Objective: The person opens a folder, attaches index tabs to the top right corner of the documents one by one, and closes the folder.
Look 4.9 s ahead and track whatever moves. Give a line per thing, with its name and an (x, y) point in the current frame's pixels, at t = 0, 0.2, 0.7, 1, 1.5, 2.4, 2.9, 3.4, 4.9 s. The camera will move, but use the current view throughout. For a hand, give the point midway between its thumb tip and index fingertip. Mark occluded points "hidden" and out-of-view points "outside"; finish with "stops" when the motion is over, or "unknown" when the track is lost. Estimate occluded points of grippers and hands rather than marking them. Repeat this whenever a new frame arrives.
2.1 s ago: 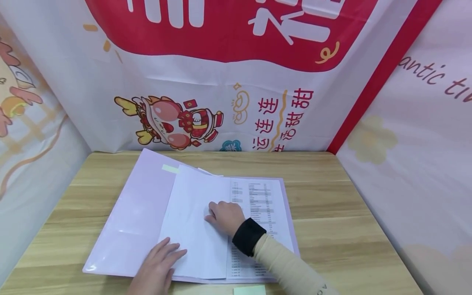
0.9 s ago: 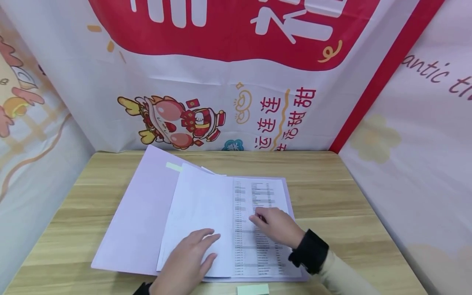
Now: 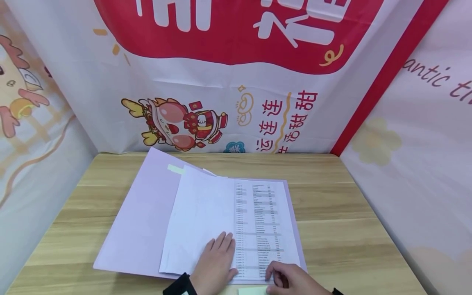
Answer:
pad of pale green index tabs: (252, 291) (252, 291) (252, 291) (252, 291) (255, 291) (259, 281) (266, 248) (261, 233) (259, 233)
left hand: (234, 256) (234, 257) (235, 257) (235, 257) (234, 257) (236, 252) (241, 237) (249, 227) (248, 228)
right hand: (263, 285) (264, 289) (264, 292) (265, 292) (267, 291) (269, 282) (275, 252) (269, 237) (265, 231)

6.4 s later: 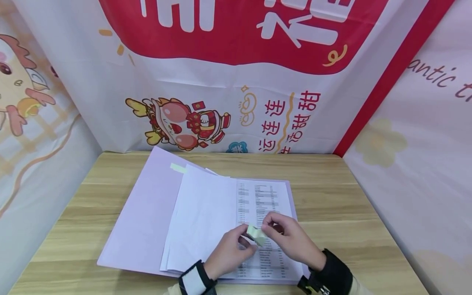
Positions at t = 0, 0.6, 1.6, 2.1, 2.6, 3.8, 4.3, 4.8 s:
pad of pale green index tabs: (255, 235) (254, 236) (256, 237) (255, 238) (247, 239) (265, 289) hidden hidden
single pale green index tab: (257, 232) (255, 234) (261, 236) (265, 236) (271, 235) (277, 232) (275, 235) (278, 230)
left hand: (255, 238) (258, 237) (252, 240) (251, 242) (250, 242) outside outside (264, 289)
right hand: (257, 228) (258, 232) (269, 232) (275, 233) (279, 232) (283, 230) (282, 232) (284, 228)

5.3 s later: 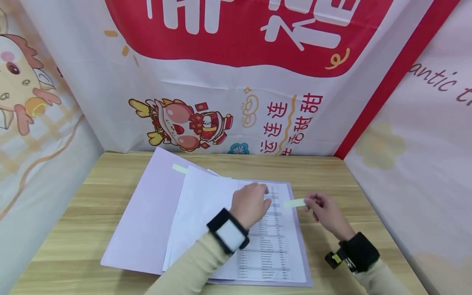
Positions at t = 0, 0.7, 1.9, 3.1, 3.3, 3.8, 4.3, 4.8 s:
single pale green index tab: (295, 203) (296, 182) (290, 189) (288, 190) (288, 190) (282, 190) stops
left hand: (266, 198) (272, 191) (279, 201) stops
right hand: (301, 199) (301, 180) (293, 187) (295, 189) (293, 188) (282, 189) stops

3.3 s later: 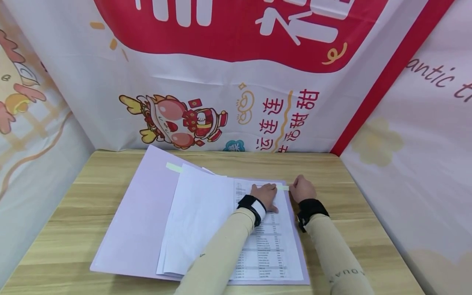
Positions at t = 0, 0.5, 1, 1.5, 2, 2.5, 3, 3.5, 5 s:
left hand: (273, 200) (272, 199) (273, 199) (274, 200) (274, 200) (274, 200) (274, 201) (273, 201) (271, 209)
right hand: (290, 186) (279, 187) (283, 189) (281, 188) (282, 187) (281, 190) (282, 188) (281, 188) (283, 191)

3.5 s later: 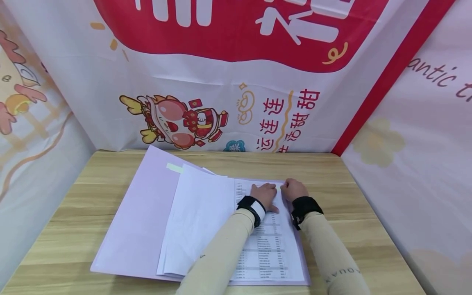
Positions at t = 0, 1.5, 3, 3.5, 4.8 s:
left hand: (274, 201) (271, 209) (268, 253) (266, 249) (274, 256)
right hand: (282, 188) (284, 192) (293, 252) (292, 250) (289, 229)

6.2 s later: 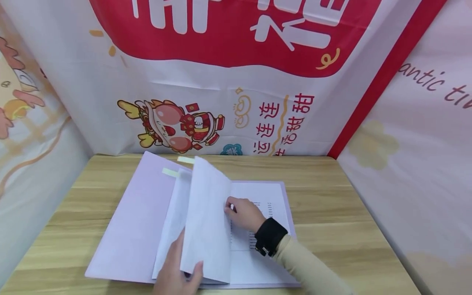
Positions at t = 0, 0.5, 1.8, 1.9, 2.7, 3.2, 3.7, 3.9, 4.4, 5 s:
paper sheet with long printed table: (207, 221) (200, 229) stops
left hand: (192, 244) (177, 252) (196, 249) (204, 247) (234, 268) (234, 269) (234, 268) (234, 268) (234, 266) (234, 259)
right hand: (222, 210) (213, 219) (229, 217) (233, 218) (256, 245) (257, 290) outside outside outside (264, 284)

